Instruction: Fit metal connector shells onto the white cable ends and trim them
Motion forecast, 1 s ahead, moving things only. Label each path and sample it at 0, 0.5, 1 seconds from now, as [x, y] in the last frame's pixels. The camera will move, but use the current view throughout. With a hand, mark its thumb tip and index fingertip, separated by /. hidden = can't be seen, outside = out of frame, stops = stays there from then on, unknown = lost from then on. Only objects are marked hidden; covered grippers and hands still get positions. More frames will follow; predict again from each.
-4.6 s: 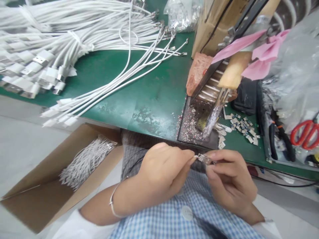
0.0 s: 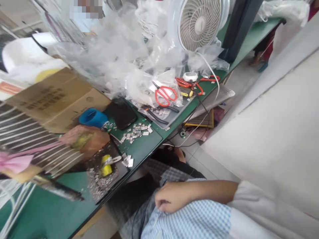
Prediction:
right hand: [161, 212]/[162, 211] [163, 205]/[164, 205] [168, 212]/[165, 219]

